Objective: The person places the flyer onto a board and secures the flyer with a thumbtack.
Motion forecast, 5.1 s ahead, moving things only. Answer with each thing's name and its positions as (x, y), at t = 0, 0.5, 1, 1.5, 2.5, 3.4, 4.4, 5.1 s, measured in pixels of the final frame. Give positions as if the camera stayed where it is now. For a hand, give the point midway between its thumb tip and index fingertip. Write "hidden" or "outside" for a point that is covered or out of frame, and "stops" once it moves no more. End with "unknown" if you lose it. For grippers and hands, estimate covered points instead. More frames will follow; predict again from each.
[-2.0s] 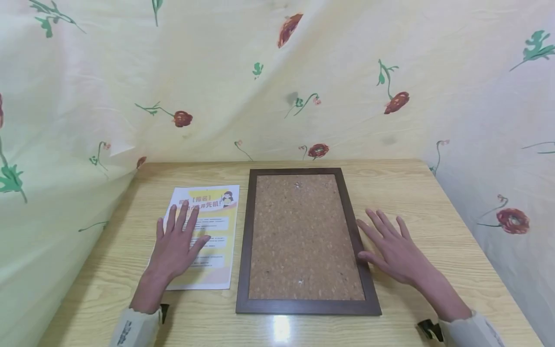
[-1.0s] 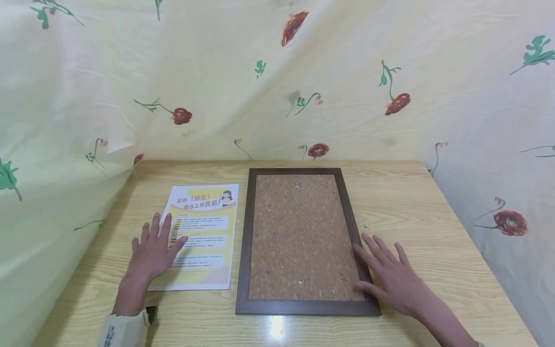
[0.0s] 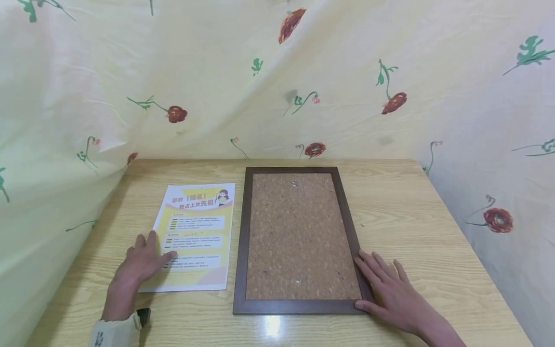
yellow and white printed flyer: (193, 234) (193, 234) (191, 234) (193, 236) (186, 234) (178, 224) (192, 216) (210, 212)
left hand: (172, 241) (167, 252) (168, 254) (159, 251) (147, 238) (140, 237) (158, 234) (179, 229)

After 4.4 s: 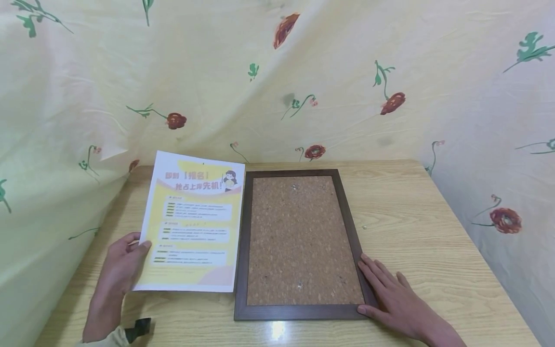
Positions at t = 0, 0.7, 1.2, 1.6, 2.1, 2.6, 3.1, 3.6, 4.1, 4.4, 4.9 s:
yellow and white printed flyer: (193, 222) (210, 217) (222, 219) (232, 220) (242, 218) (253, 217) (263, 215) (274, 214) (286, 215) (291, 217) (297, 221)
left hand: (159, 240) (179, 234) (192, 236) (203, 238) (212, 238) (223, 236) (233, 235) (245, 233) (256, 233) (262, 235) (270, 236)

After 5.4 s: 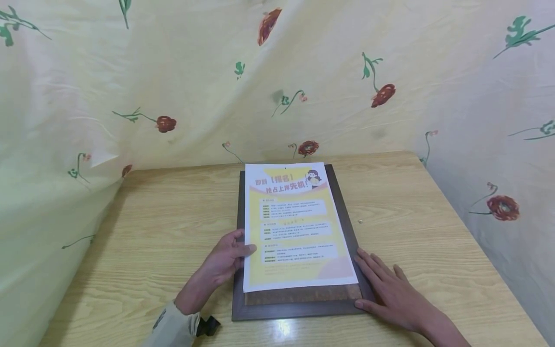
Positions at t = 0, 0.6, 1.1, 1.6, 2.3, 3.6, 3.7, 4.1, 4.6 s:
yellow and white printed flyer: (292, 223) (292, 226) (293, 230) stops
left hand: (266, 237) (268, 239) (269, 243) (272, 244) (273, 243) (270, 252) (269, 253) (262, 256) (252, 257)

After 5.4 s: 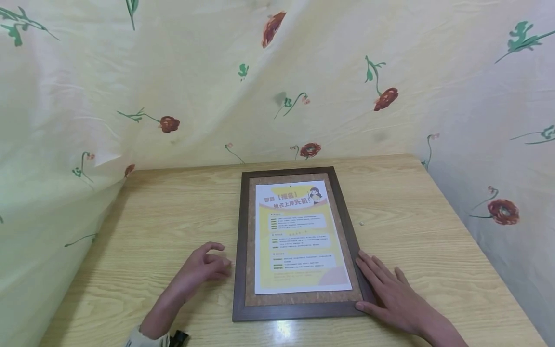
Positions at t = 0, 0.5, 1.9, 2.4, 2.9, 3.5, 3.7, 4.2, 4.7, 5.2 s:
left hand: (234, 254) (232, 256) (260, 283) (261, 284) unknown

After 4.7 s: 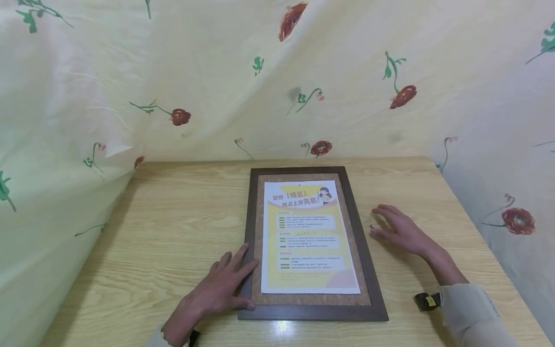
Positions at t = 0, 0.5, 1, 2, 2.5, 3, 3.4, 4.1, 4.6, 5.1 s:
small metal thumbtack: (372, 226) (372, 226) (372, 226) (372, 226) (371, 226) (373, 225) (373, 219) (365, 201) (351, 194) (338, 186)
right hand: (381, 222) (379, 223) (379, 226) (382, 228) (382, 229) (385, 226) (385, 221) (375, 203) (361, 194) (348, 188)

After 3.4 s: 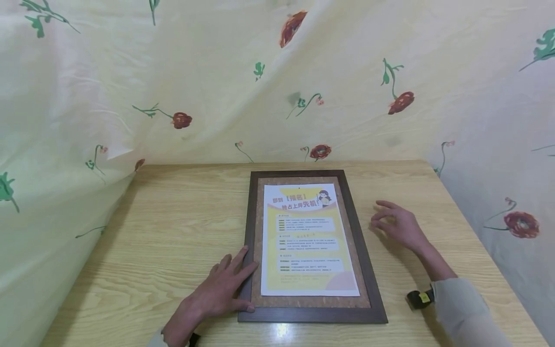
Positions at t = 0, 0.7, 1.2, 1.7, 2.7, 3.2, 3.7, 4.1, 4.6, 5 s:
small metal thumbtack: (371, 222) (364, 204) (350, 197) (337, 189) (317, 178) (312, 174) (302, 171) (301, 176) (299, 184) (298, 187)
right hand: (383, 224) (374, 206) (360, 197) (347, 191) (326, 178) (321, 173) (312, 169) (311, 173) (310, 181) (307, 184)

